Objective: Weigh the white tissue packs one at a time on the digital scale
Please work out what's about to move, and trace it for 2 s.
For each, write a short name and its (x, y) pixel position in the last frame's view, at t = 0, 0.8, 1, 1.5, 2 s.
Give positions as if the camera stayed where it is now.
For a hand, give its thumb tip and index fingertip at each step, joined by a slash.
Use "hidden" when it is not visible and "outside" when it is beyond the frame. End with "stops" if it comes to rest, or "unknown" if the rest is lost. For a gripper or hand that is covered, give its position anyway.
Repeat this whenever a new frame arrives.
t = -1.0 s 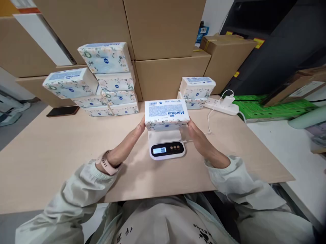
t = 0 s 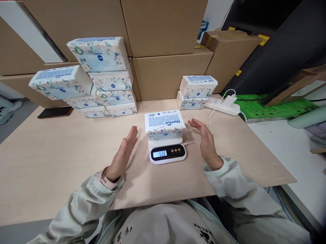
right hand: (202, 126)/(192, 119) (203, 125)/(191, 121) (203, 125)/(191, 121) (203, 126)/(190, 123) (201, 127)/(186, 126)

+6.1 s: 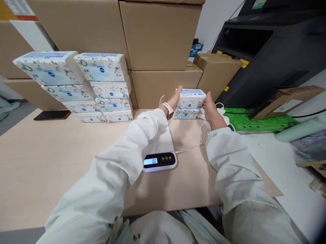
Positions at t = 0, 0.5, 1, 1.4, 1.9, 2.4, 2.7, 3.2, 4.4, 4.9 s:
white floral tissue pack: (191, 99) (161, 125) (159, 133) (159, 133) (159, 133) (159, 133) (159, 133) (153, 134) (102, 126) (102, 126)
white floral tissue pack: (186, 113) (186, 113) (186, 113) (186, 113) (186, 113) (186, 113) (186, 113) (186, 113) hidden (167, 114)
right hand: (212, 88)/(198, 94) (182, 139)/(174, 120) (197, 135)/(190, 127) (202, 136)/(192, 127) (202, 135)/(191, 129) (198, 136)/(186, 130) (191, 135)/(181, 131) (178, 139)/(169, 131) unknown

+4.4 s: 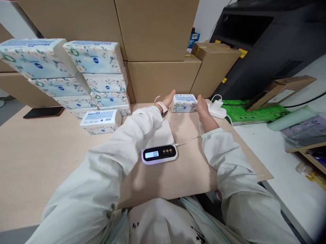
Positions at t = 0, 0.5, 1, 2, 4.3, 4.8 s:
white floral tissue pack: hidden (167, 107) (91, 109) stops

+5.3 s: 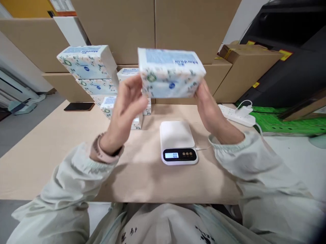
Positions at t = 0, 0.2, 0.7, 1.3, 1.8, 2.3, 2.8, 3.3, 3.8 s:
white floral tissue pack: (164, 90) (187, 109) (180, 126) stops

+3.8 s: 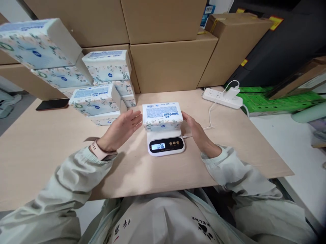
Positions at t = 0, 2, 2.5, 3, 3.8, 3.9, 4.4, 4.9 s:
white floral tissue pack: (95, 99) (161, 113) (162, 118) stops
white floral tissue pack: (162, 117) (192, 92) stops
right hand: (186, 117)/(178, 111) (186, 114)/(175, 105) (210, 109)/(194, 107) (222, 113)/(198, 112) (226, 114)/(200, 117) stops

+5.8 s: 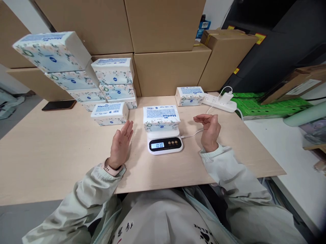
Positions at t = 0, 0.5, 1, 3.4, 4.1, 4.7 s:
white floral tissue pack: (110, 113) (110, 113) (110, 113) (116, 109) (163, 119) (163, 119)
left hand: (118, 128)/(131, 120) (117, 128)/(131, 120) (114, 122)/(130, 118) (92, 107)/(109, 105) (133, 124)/(139, 115) (123, 127)/(134, 120)
right hand: (218, 114)/(198, 117) (218, 115)/(197, 119) (210, 114)/(192, 120) (122, 91)/(118, 100) (199, 114)/(187, 114) (203, 116)/(189, 118)

